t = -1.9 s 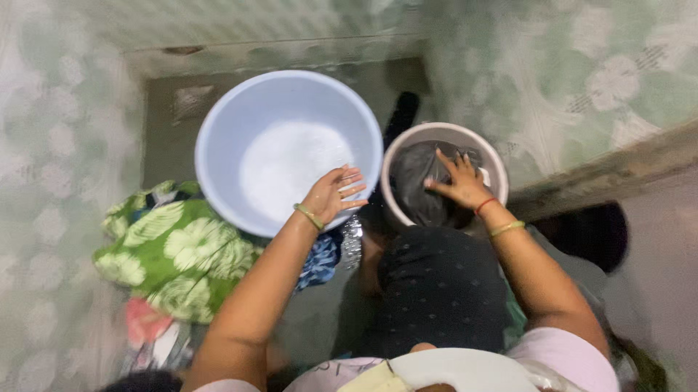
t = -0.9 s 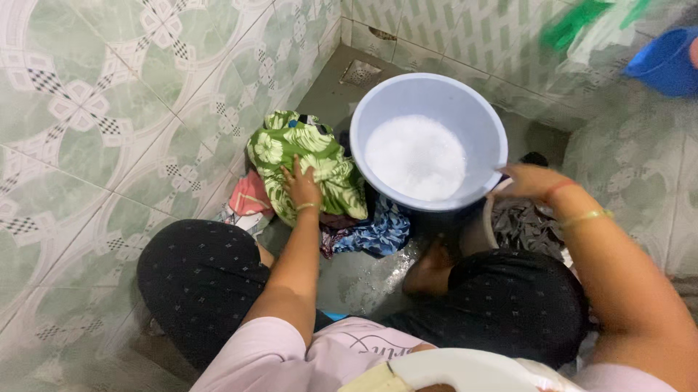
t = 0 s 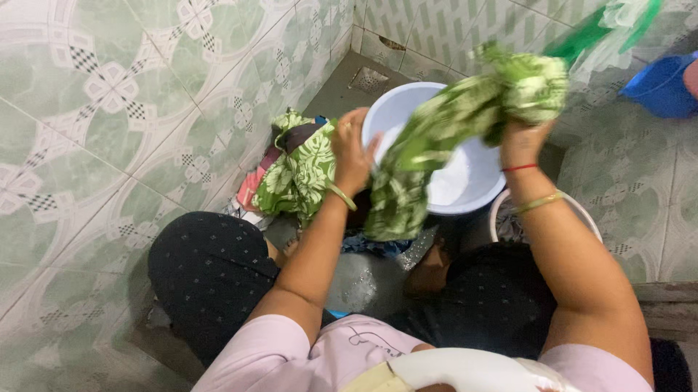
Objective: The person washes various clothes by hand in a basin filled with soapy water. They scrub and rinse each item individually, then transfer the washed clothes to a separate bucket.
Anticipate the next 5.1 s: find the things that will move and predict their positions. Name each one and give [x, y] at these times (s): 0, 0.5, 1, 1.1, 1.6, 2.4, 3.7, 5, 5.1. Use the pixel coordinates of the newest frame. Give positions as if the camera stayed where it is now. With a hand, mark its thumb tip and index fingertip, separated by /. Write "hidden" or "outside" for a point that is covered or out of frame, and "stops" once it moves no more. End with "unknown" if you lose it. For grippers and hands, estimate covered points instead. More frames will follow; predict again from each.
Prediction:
green floral cloth: [436, 136] [422, 162] [360, 167] [366, 162] [433, 112] [462, 119] [415, 177] [411, 164] [413, 167]
left hand: [383, 142]/[364, 114] [305, 159]/[300, 149] [415, 174]/[422, 145] [425, 176]/[421, 137] [322, 145]/[314, 126] [404, 148]/[382, 107] [406, 192]/[414, 178] [423, 176]/[437, 150] [418, 191]/[438, 168]
right hand: [528, 96]/[534, 81] [473, 147]/[504, 108] [397, 171]/[396, 136] [412, 153]/[413, 125] [498, 111]/[491, 92] [499, 96]/[511, 83] [438, 198]/[440, 186] [440, 195]/[442, 190] [440, 195]/[443, 192]

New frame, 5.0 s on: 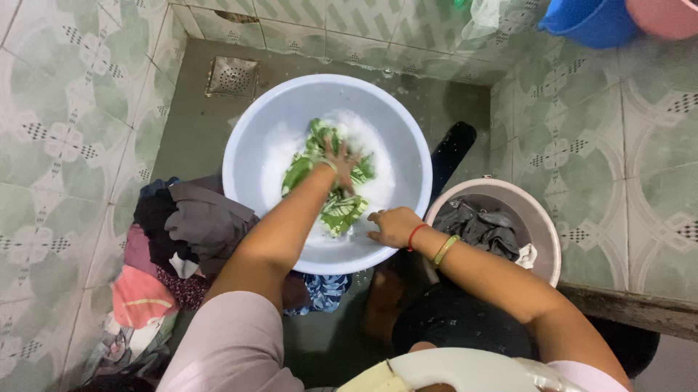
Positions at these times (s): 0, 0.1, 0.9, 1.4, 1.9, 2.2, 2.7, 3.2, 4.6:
green floral cloth: [329, 180] [333, 181] [349, 189] [351, 207] [335, 180] [334, 177] [333, 176] [349, 182] [402, 151]
left hand: [348, 192]/[355, 148] [348, 213]/[364, 170] [339, 156]/[338, 152] [347, 211]/[350, 200] [319, 155]/[325, 141] [324, 200]/[339, 159] [335, 175]/[331, 170] [325, 168]/[314, 155] [312, 161]/[310, 118]
right hand: [368, 235]/[371, 219] [370, 234]/[373, 219] [370, 234]/[372, 217] [369, 236]/[372, 220] [367, 236]/[371, 222] [368, 235]/[372, 221] [368, 235]/[373, 222] [362, 198]/[371, 182] [403, 110]/[373, 99]

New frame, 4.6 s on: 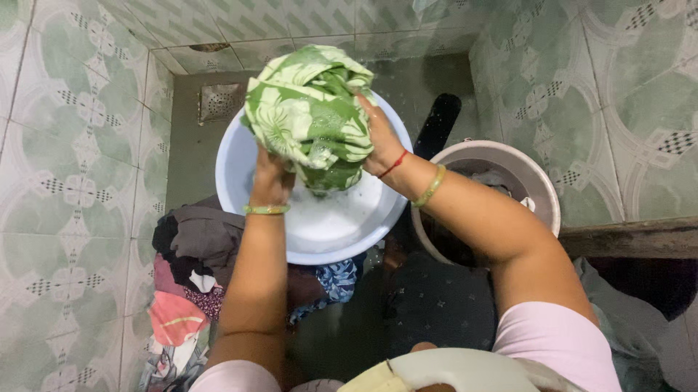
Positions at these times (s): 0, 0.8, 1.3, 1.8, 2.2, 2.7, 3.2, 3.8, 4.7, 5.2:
green floral cloth: [311, 114] [473, 135] [484, 197] [469, 201] [464, 186] stops
brown-gray garment: [207, 240] [207, 240] [207, 240] [208, 266] [238, 272] [283, 278] [377, 115] [321, 192] [321, 190] [367, 146]
dark navy garment: hidden hidden hidden hidden hidden hidden [283, 300] [267, 304] [232, 313] [242, 259]
black, teal, white and pink garment: [182, 257] [182, 257] [182, 257] [182, 257] [182, 257] [182, 257] [182, 257] [225, 253] [138, 208] [251, 77]
left hand: [287, 156]/[279, 120] [407, 157]/[412, 134] [410, 191]/[417, 182] [229, 234]/[195, 230] [217, 260]/[203, 258] [321, 307]/[266, 294] [280, 221]/[260, 207] [236, 244]/[211, 232] [107, 257]/[102, 238] [118, 102]/[96, 80]
right hand: [351, 90]/[325, 87] [522, 120]/[494, 107] [462, 206]/[493, 167] [446, 218]/[468, 176] [447, 213]/[449, 168] [310, 237]/[279, 196] [378, 136]/[392, 74] [356, 187]/[354, 125] [335, 201]/[336, 138] [296, 179]/[296, 161]

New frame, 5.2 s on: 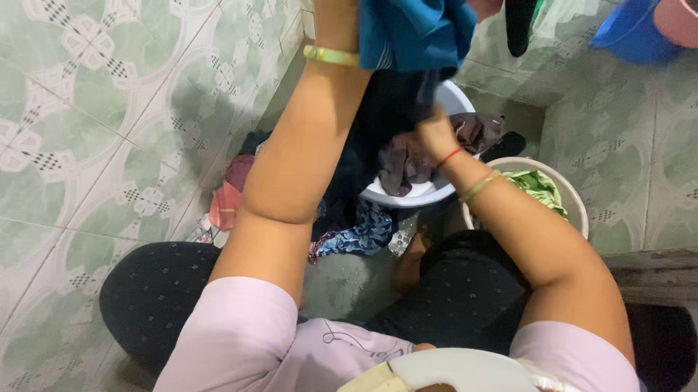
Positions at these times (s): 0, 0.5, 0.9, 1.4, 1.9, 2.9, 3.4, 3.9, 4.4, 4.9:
dark navy garment: [376, 131] [427, 158] [410, 159] [410, 146] [399, 164] [396, 152] [399, 169] [402, 143] [399, 158] [398, 168]
black, teal, white and pink garment: [420, 33] [390, 120] [377, 121] [377, 121] [377, 121] [379, 112] [366, 136] [385, 111] [418, 132] [417, 144]
left hand: outside [378, 128]/[364, 116] [365, 187]/[361, 174] [395, 127]/[376, 96] [404, 189]/[415, 155] [384, 139]/[372, 110] [379, 157]/[370, 152] [406, 134]/[394, 126] [408, 134]/[394, 122] [401, 149]/[389, 140]
right hand: [412, 116]/[415, 106] [462, 115]/[473, 88] [431, 203]/[423, 184] [427, 157]/[428, 143] [424, 187]/[429, 169] [424, 181]/[430, 182] stops

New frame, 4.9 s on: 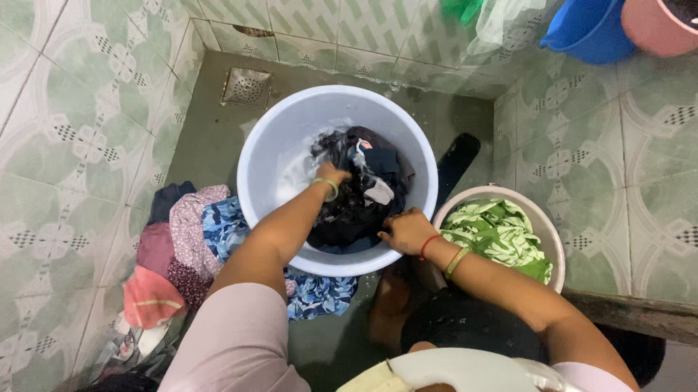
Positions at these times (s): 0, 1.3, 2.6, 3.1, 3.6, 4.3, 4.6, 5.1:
brown-gray garment: hidden [383, 165] [365, 189] [375, 186] [374, 187] hidden hidden hidden
dark navy garment: [351, 201] [347, 202] [347, 200] [345, 205] [344, 206] [378, 192] [362, 171] [359, 182]
black, teal, white and pink garment: [369, 169] [335, 159] hidden hidden hidden hidden hidden hidden
left hand: [351, 174]/[336, 163] [374, 228]/[394, 199] [368, 164]/[368, 149] [372, 198]/[366, 157] [364, 187]/[355, 166] [407, 176]/[388, 169] [305, 157]/[303, 152] [321, 168]/[339, 162]
right hand: [380, 234]/[388, 229] [380, 234]/[390, 234] [379, 235]/[389, 234] [380, 233]/[389, 231] [379, 233]/[389, 231] [357, 199]/[366, 180] [408, 150]/[386, 149] [383, 155]/[369, 150]

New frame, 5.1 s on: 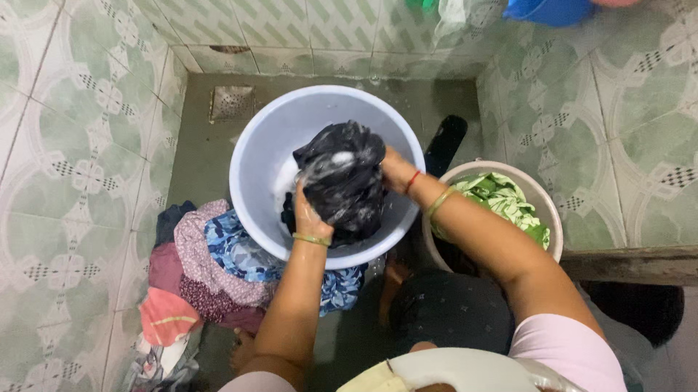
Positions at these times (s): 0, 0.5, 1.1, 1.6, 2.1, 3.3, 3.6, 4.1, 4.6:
dark navy garment: [342, 180] [336, 145] [339, 144] [410, 146] [495, 215] [497, 230] [490, 227] [489, 226] [484, 225]
left hand: [302, 172]/[319, 164] [282, 138]/[298, 126] [277, 137]/[302, 123] [345, 131]/[378, 121] [430, 193]/[429, 182] [495, 249]/[513, 211] [476, 226]/[492, 194] [430, 210]/[416, 182] [360, 226]/[349, 176]
right hand: [360, 149]/[348, 148] [341, 219]/[330, 197] [394, 124]/[372, 120] [474, 146]/[455, 133] [557, 234]/[569, 211] [503, 241]/[522, 203] [494, 226]/[502, 191] [491, 223]/[498, 190] [493, 220]/[494, 184]

